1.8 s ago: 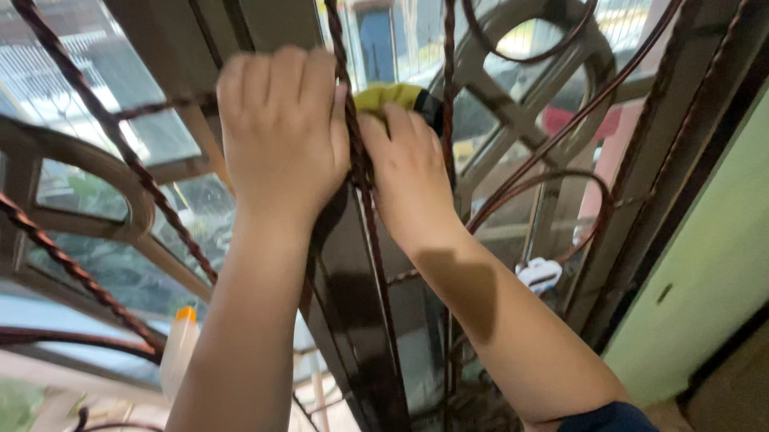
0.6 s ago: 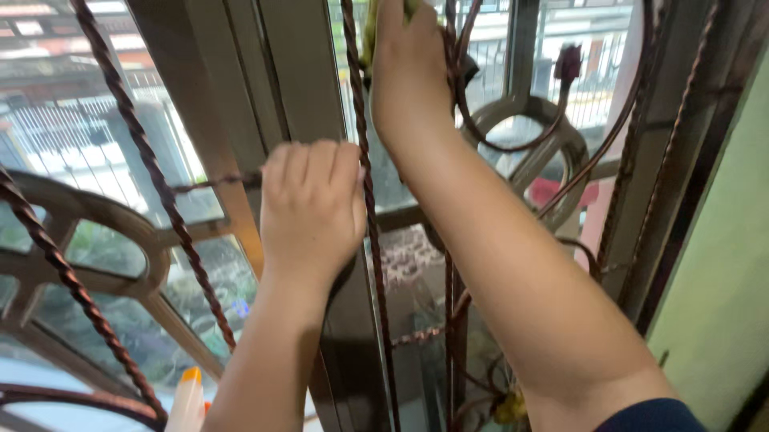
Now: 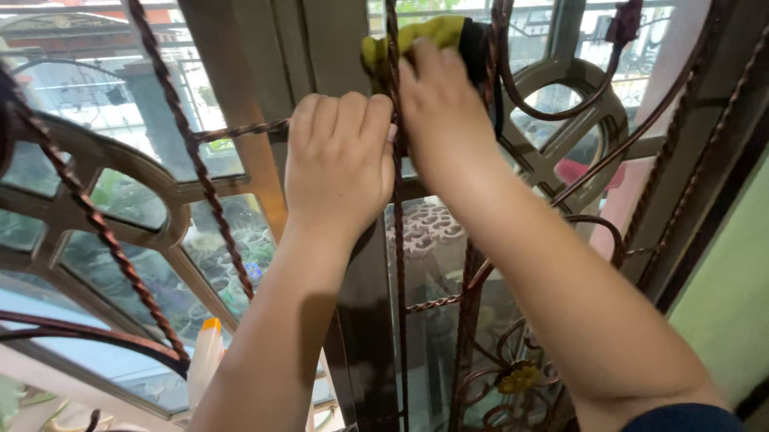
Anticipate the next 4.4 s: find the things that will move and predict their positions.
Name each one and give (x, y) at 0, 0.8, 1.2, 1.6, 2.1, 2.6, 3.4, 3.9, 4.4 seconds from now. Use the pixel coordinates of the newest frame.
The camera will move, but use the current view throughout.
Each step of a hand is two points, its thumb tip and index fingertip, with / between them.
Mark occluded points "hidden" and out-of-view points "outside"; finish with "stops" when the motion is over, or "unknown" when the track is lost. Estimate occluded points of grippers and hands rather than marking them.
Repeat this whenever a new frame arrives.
yellow cleaning cloth with dark trim: (427, 50) (445, 100) (434, 169) (700, 229) (512, 187) (513, 178) (508, 188) (498, 193) (502, 198)
left hand: (389, 131)/(382, 114) (387, 132)/(379, 120) (381, 133)/(376, 118) (379, 135)/(373, 126) (369, 146)/(367, 129) (459, 193)/(451, 158) (448, 142)/(429, 99) (371, 179)/(391, 111) (371, 181)/(392, 109)
right hand: (422, 113)/(406, 60) (412, 135)/(414, 94) (431, 217)/(414, 180) (637, 241)/(734, 232) (487, 208)/(489, 180) (487, 201)/(487, 185) (492, 185)/(495, 179) (492, 202)/(484, 194) (490, 208)/(478, 203)

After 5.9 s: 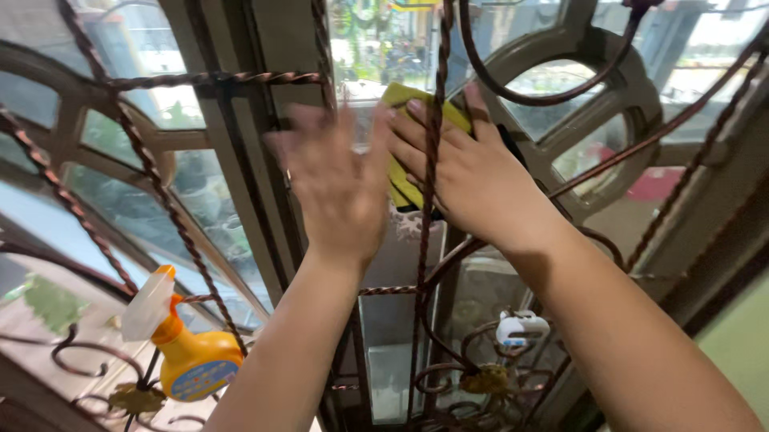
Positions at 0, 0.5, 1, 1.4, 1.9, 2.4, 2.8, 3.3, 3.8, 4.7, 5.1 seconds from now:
yellow cleaning cloth with dark trim: (433, 138) (460, 203) (448, 163) (394, 121) (452, 10) (406, 64) (429, 25) outside outside (442, 3) outside
left hand: (368, 151)/(377, 102) (407, 149)/(412, 115) (393, 110)/(404, 94) (405, 185)/(416, 126) (439, 86)/(497, 19) (397, 144)/(427, 98) (424, 109)/(481, 55) (474, 23)/outside outside outside outside
right hand: (420, 178)/(391, 134) (470, 160)/(454, 138) (473, 136)/(493, 115) (571, 143)/(579, 124) (663, 101)/outside (661, 109)/(684, 112) (660, 107)/(688, 118) (665, 105)/(692, 119) (660, 109)/(688, 121) (666, 108)/(683, 117) (662, 115)/(684, 123)

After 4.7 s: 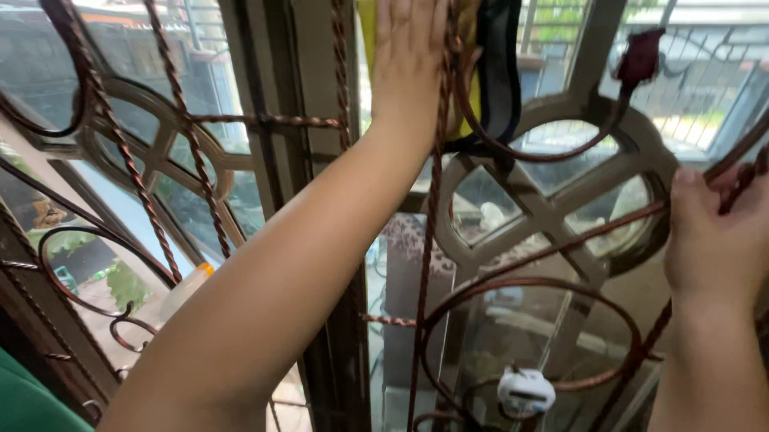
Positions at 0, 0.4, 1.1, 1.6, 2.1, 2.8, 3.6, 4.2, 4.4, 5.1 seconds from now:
yellow cleaning cloth with dark trim: (457, 66) (455, 49) (432, 14) (396, 101) (392, 194) (388, 195) (423, 102) outside (413, 31) outside
left hand: (468, 53)/outside (413, 47)/outside (444, 38)/(447, 12) (446, 134)/(435, 72) (415, 240)/(410, 182) (411, 234)/(419, 182) (422, 145)/(466, 78) outside (417, 68)/(417, 13) (409, 34)/outside
right hand: (686, 177)/(705, 187) (684, 183)/(709, 193) (688, 177)/(702, 189) (678, 182)/(659, 183) (663, 180)/(644, 181) (678, 182)/(662, 181) (679, 180)/(701, 197) (676, 182)/(709, 204) (679, 186)/(712, 204) (673, 181)/(707, 202)

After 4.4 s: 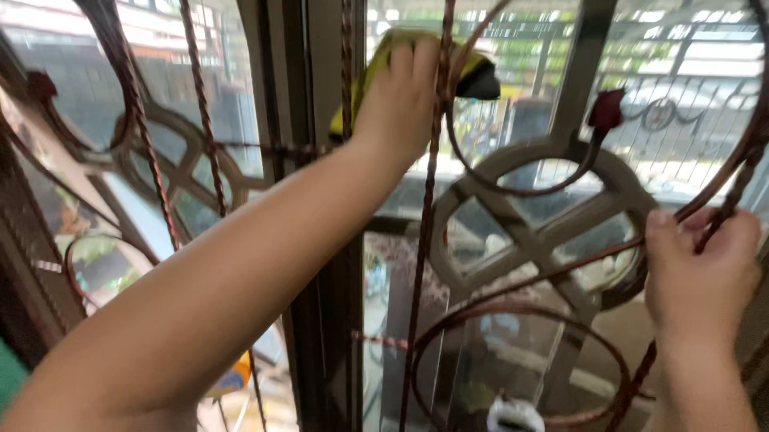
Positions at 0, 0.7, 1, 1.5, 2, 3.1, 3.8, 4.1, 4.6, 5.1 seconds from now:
yellow cleaning cloth with dark trim: (415, 74) (434, 36) (426, 67) (408, 198) (414, 57) (517, 60) (458, 90) (396, 160) (398, 105) (403, 130)
left hand: (418, 106)/(419, 60) (411, 77)/(414, 30) (406, 93)/(410, 57) (417, 241)/(431, 188) (453, 96)/(442, 45) (494, 135)/(552, 84) (487, 142)/(522, 84) (415, 218)/(450, 174) (418, 167)/(438, 115) (413, 182)/(426, 134)
right hand: (660, 223)/(692, 241) (652, 217)/(686, 239) (654, 219)/(688, 240) (706, 218)/(687, 244) (707, 219)/(685, 240) stops

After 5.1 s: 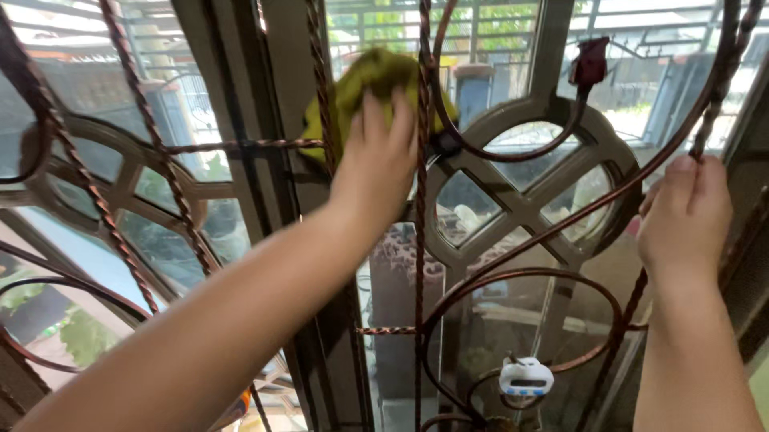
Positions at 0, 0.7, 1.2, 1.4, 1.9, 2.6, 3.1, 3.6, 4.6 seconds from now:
yellow cleaning cloth with dark trim: (379, 106) (366, 213) (362, 283) (425, 306) (678, 359) outside (602, 167) (512, 159) (518, 177)
left hand: (396, 159)/(403, 106) (400, 237)/(406, 197) (368, 293)/(347, 258) (404, 311)/(389, 272) (580, 333)/(622, 314) (516, 291)/(501, 269) (425, 222)/(405, 180) (426, 216)/(426, 192) (413, 245)/(419, 231)
right hand: (681, 159)/(667, 176) (682, 155)/(667, 167) (666, 196)/(689, 174) (675, 294)/(694, 271) (735, 373)/(686, 340) (768, 372)/outside (547, 210)/(554, 152) (477, 201)/(485, 157) (526, 209)/(528, 179)

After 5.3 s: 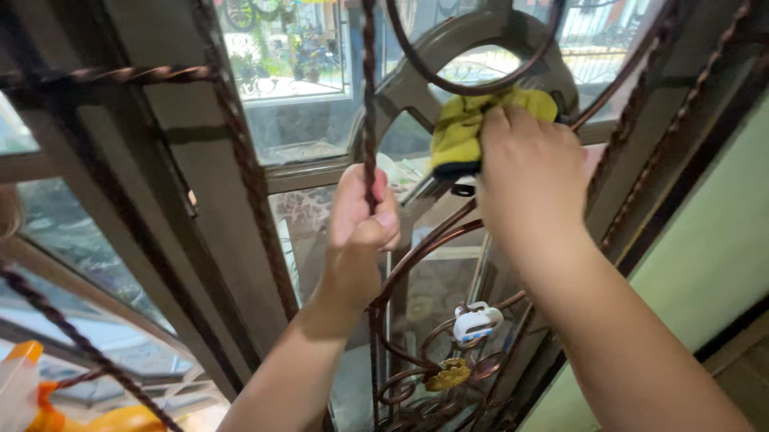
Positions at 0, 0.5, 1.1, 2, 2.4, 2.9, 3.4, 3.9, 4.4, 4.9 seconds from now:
yellow cleaning cloth with dark trim: (487, 130) (465, 122) (473, 135) (638, 192) (557, 116) (532, 138) (513, 150) (494, 153) (522, 141) (524, 138)
left hand: (385, 216)/(381, 196) (389, 213)/(382, 197) (384, 213)/(376, 198) (384, 207)/(373, 192) (386, 205)/(370, 194) (385, 201)/(369, 196) (384, 183)/(372, 189) (379, 182)/(369, 193) (382, 189)/(372, 199) (377, 183)/(365, 187)
right hand: (495, 168)/(497, 125) (483, 170)/(468, 118) (488, 181)/(476, 112) (613, 216)/(652, 191) (539, 161)/(553, 124) (523, 184)/(528, 145) (507, 183)/(517, 146) (491, 184)/(502, 155) (498, 184)/(538, 133) (492, 183)/(546, 126)

